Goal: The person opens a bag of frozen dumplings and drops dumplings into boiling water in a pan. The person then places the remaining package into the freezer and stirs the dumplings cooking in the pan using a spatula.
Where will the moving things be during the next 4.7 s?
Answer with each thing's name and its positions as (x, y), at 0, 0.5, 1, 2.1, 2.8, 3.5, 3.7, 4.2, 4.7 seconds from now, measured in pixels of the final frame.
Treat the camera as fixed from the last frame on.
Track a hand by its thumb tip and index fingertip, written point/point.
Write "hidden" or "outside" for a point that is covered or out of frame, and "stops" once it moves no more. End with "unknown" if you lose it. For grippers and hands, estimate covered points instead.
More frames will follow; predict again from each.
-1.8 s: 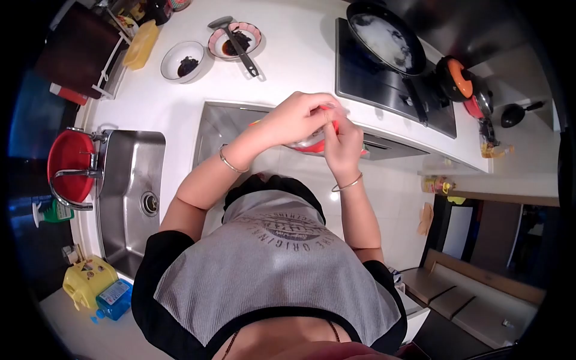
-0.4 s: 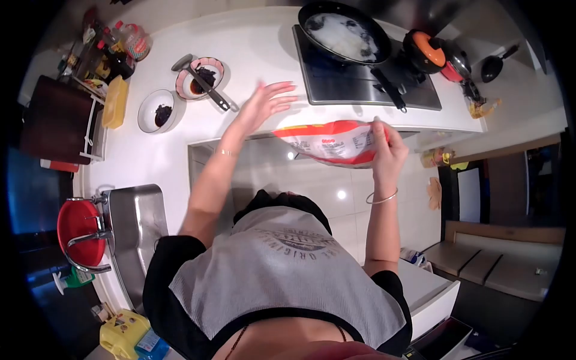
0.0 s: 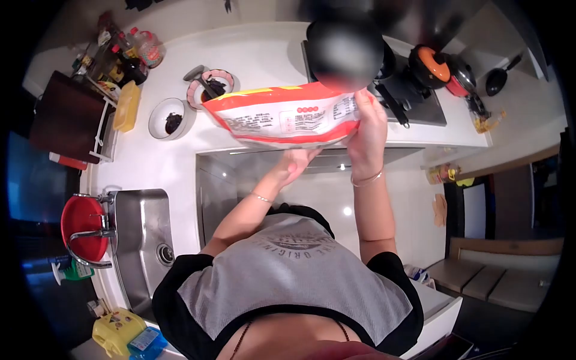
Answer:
red and white dumpling bag: (284, 115) (250, 44) (292, 19) (299, 12) (259, 23) (274, 24) (276, 24) (281, 23) (275, 30)
white dumpling: hidden hidden hidden hidden hidden hidden hidden (347, 23) (359, 60)
left hand: (292, 167)/(314, 127) (252, 70)/(251, 51) (291, 29)/(289, 20) (285, 1)/outside (240, 21)/(248, 14) (259, 16)/(269, 9) (262, 17)/(273, 10) (266, 17)/(276, 12) (258, 23)/(265, 18)
right hand: (362, 89)/(351, 83) (315, 71)/(329, 52) (338, 43)/(335, 39) (354, 29)/(351, 28) (349, 51)/(350, 52) (335, 42)/(336, 38) (337, 41)/(337, 36) (365, 33)/(364, 30) (359, 57)/(359, 55)

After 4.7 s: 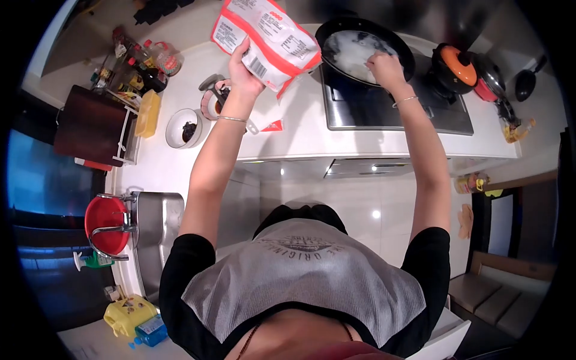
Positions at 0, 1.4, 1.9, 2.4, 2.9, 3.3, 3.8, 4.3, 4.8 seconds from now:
red and white dumpling bag: (266, 43) (253, 62) (219, 90) (158, 205) (162, 240) (180, 207) (200, 189) (190, 197) (196, 195)
dark spatula: (219, 95) (219, 95) (219, 95) (219, 95) (215, 106) (307, 67) (379, 67) (371, 81) (374, 69)
left hand: (245, 39)/(256, 31) (239, 69)/(249, 54) (204, 100)/(215, 83) (152, 221)/(153, 197) (158, 256)/(156, 235) (171, 218)/(177, 197) (186, 198)/(198, 176) (180, 208)/(190, 187) (183, 206)/(192, 183)
right hand: (369, 62)/(369, 60) (304, 111)/(308, 101) (360, 56)/(366, 48) (264, 108)/(248, 102) (240, 127)/(227, 127) (305, 64)/(292, 59) (411, 49)/(404, 48) (395, 92)/(386, 86) (387, 92)/(377, 85)

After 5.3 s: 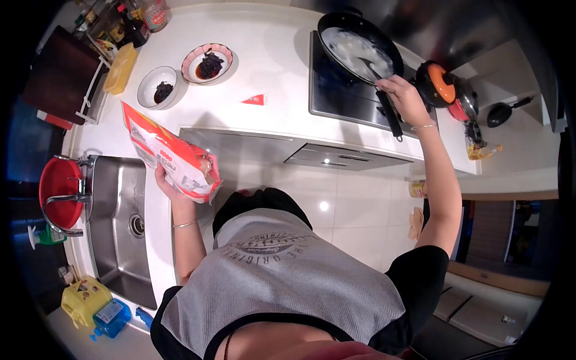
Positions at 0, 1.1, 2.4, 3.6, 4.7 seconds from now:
red and white dumpling bag: (171, 155) (245, 97) (263, 42) (266, 37) (259, 39)
dark spatula: (374, 73) (392, 88) stops
left hand: (157, 168)/(172, 141) (222, 108)/(235, 87) (246, 46)/(257, 38) (249, 38)/(262, 29) (238, 41)/(252, 32)
right hand: (388, 90)/(381, 83) (431, 128)/(441, 112) (324, 67)/(323, 55) (313, 63)/(310, 50) (350, 49)/(348, 45)

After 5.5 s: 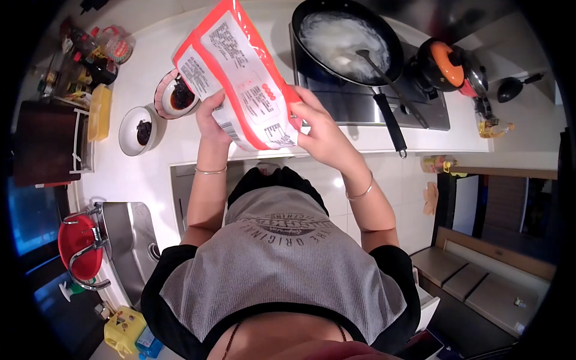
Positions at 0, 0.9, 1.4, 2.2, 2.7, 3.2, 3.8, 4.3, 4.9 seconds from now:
red and white dumpling bag: (239, 81) (236, 90) (237, 93) (230, 92) (231, 88) (241, 94) (229, 91) (217, 93) (230, 90)
white dumpling: hidden hidden hidden hidden hidden (304, 140) (305, 135) (358, 63) hidden
left hand: (217, 97)/(229, 71) (216, 105)/(228, 81) (216, 109)/(232, 87) (206, 106)/(222, 84) (209, 106)/(224, 83) (218, 107)/(236, 84) (211, 106)/(225, 84) (196, 106)/(204, 88) (210, 105)/(223, 84)
right hand: (285, 134)/(280, 109) (286, 139)/(275, 114) (280, 134)/(271, 112) (348, 64)/(353, 52) (292, 129)/(289, 116) (280, 154)/(277, 126) (288, 145)/(279, 127) (355, 66)/(359, 55) (305, 129)/(302, 122)

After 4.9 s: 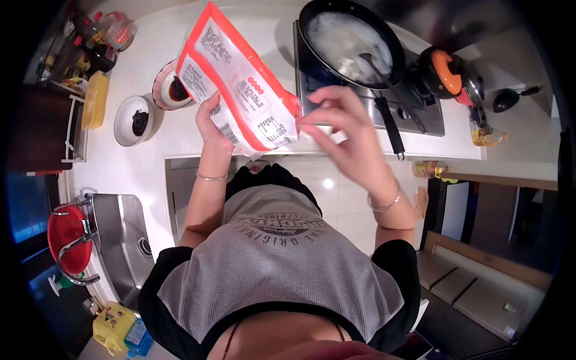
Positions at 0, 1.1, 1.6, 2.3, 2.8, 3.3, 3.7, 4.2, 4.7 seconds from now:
red and white dumpling bag: (236, 83) (243, 89) (251, 95) (254, 103) (238, 99) (237, 93) (214, 102) (223, 114) (242, 115)
dark spatula: (392, 90) (392, 90) (392, 90) (392, 90) (392, 90) (392, 90) (392, 90) (419, 78) (410, 91)
white dumpling: hidden hidden hidden hidden (302, 132) (364, 68) hidden hidden hidden
left hand: (215, 96)/(228, 76) (222, 105)/(240, 81) (232, 107)/(249, 86) (237, 113)/(253, 96) (223, 107)/(237, 90) (219, 103)/(229, 87) (200, 115)/(211, 96) (203, 120)/(219, 102) (222, 123)/(238, 106)
right hand: (314, 125)/(312, 118) (292, 142)/(283, 120) (294, 141)/(285, 120) (296, 144)/(291, 124) (313, 141)/(307, 124) (369, 74)/(373, 68) (416, 139)/(422, 107) (446, 101)/(444, 94) (443, 115)/(444, 112)

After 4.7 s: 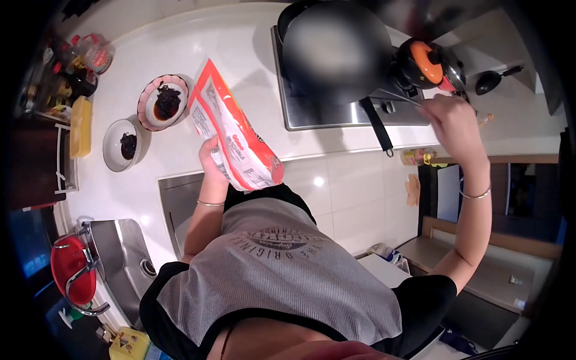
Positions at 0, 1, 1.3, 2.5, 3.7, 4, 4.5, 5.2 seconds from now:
red and white dumpling bag: (231, 130) (230, 134) (230, 135) (231, 109) (250, 113) (249, 106) (226, 107) (212, 97)
dark spatula: (396, 95) (369, 77) (372, 81) (359, 87) (365, 87) stops
right hand: (429, 112)/(429, 109) (382, 90)/(376, 80) (389, 89)/(384, 85) (392, 127)/(387, 113) (288, 170)/(289, 162) (287, 161)/(288, 155) (343, 77)/(342, 76) (331, 58)/(334, 53)

